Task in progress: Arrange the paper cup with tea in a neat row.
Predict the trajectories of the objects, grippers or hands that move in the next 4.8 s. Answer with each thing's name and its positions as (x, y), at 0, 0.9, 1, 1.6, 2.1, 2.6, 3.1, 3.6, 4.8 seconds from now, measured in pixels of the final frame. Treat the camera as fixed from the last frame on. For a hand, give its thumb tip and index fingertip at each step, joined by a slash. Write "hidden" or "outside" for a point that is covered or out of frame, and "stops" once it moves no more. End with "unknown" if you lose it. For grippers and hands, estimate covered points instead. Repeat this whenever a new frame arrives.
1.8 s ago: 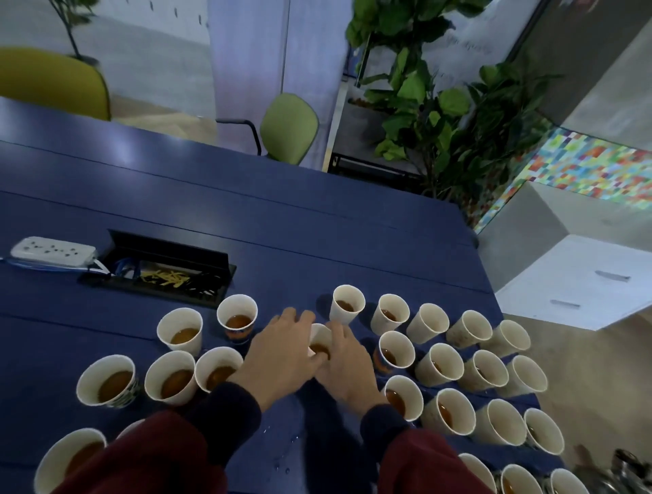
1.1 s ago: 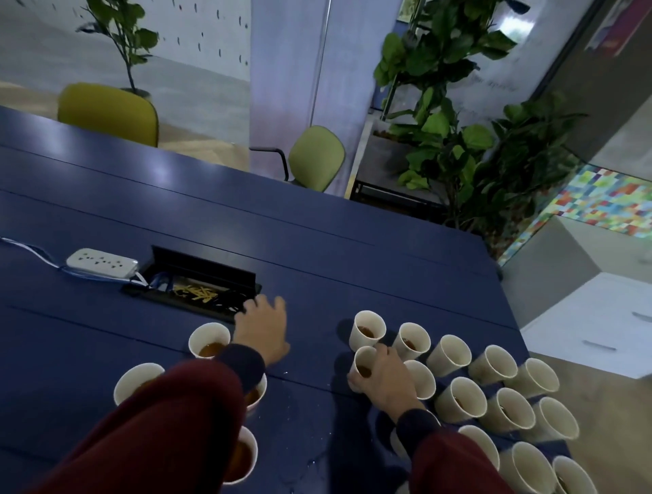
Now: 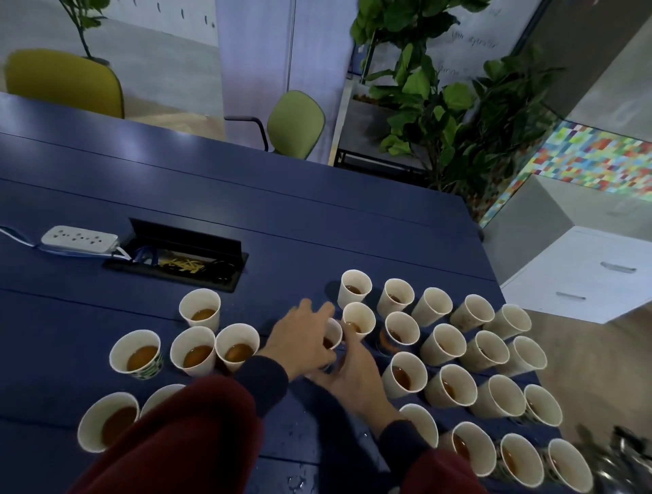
orange and blue paper cup with tea: (330, 334) (357, 361) stops
orange-patterned paper cup with tea: (237, 346) (247, 342) (248, 342) (331, 384) (358, 414) (360, 416) stops
white paper cup with tea: (236, 403) (236, 403) (236, 403) (236, 403) (247, 401) (246, 397) (282, 406) (320, 488) outside
left hand: (334, 355)/(329, 319) (255, 353)/(247, 321) (253, 354)/(246, 329) (333, 404)/(328, 369) (260, 411)/(249, 371) (252, 414)/(249, 375) (287, 431)/(281, 394) outside/(318, 482) outside/(102, 489)
right hand: (304, 373)/(324, 327) (336, 378)/(369, 353) (337, 377)/(376, 345) (295, 412)/(319, 376) (335, 434)/(361, 413) (330, 435)/(360, 416) (311, 473)/(337, 453) outside/(309, 478) outside

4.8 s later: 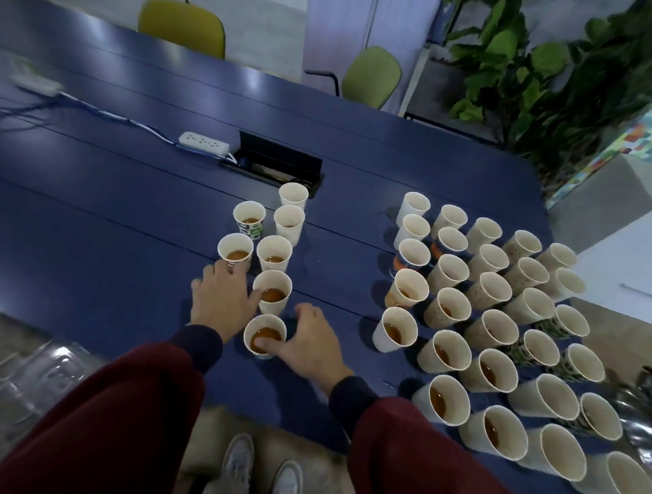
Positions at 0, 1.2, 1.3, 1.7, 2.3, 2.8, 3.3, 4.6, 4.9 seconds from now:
green-patterned paper cup with tea: (265, 336) (380, 368) (380, 371) (383, 379) stops
white paper cup with tea: (272, 290) (296, 296) (299, 297) (328, 304) (350, 230) (378, 196) stops
white paper cup with tea: (293, 197) (293, 197) (293, 197) (293, 197) (293, 197) (299, 196) (311, 188) (374, 217) (373, 214)
white paper cup with tea: (289, 223) (289, 223) (289, 223) (289, 223) (289, 223) (289, 223) (289, 223) (288, 229) (306, 229)
left hand: (257, 286)/(238, 271) (301, 307)/(289, 285) (304, 308)/(291, 286) (331, 308)/(322, 284) (353, 226)/(346, 205) (303, 200)/(296, 186) (314, 191)/(308, 177) (302, 226)/(297, 208) (290, 228)/(293, 215)
right hand: (257, 341)/(291, 317) (358, 374)/(394, 351) (369, 357)/(403, 349) (326, 337)/(347, 284) (336, 239)/(354, 228) (367, 193)/(384, 190) (362, 196)/(389, 187) (359, 210)/(381, 204) (349, 216)/(373, 202)

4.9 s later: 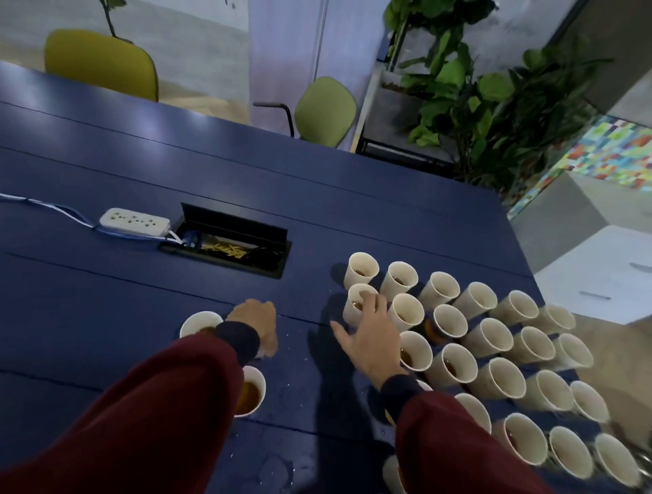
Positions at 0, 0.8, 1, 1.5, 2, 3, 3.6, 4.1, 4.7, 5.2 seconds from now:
white paper cup with tea: (282, 344) (347, 342) (356, 332) (359, 339) stops
white paper cup with tea: (248, 391) (248, 391) (248, 391) (252, 399) (356, 393) (368, 436) stops
green-patterned paper cup with tea: (201, 326) (201, 326) (201, 326) (201, 326) (201, 326) (201, 326) (204, 330) (245, 334) (333, 447) (347, 443)
green-patterned paper cup with tea: (187, 397) (187, 397) (187, 397) (187, 397) (187, 397) (187, 397) (194, 393) (201, 387) (272, 442) outside
left hand: (261, 345)/(263, 320) (358, 366)/(345, 333) (326, 362)/(307, 334) (250, 401)/(248, 372) (352, 408)/(346, 367) (286, 376)/(268, 352) (204, 427)/(191, 362) (205, 415)/(188, 378) (281, 479)/(256, 425) outside
right hand: (334, 321)/(360, 297) (336, 364)/(354, 332) (346, 345)/(368, 327) (346, 352)/(374, 338) (376, 349)/(388, 341) (336, 379)/(341, 369) (189, 355)/(195, 301) (226, 359)/(234, 325) (329, 491)/(332, 439) (343, 484)/(354, 422)

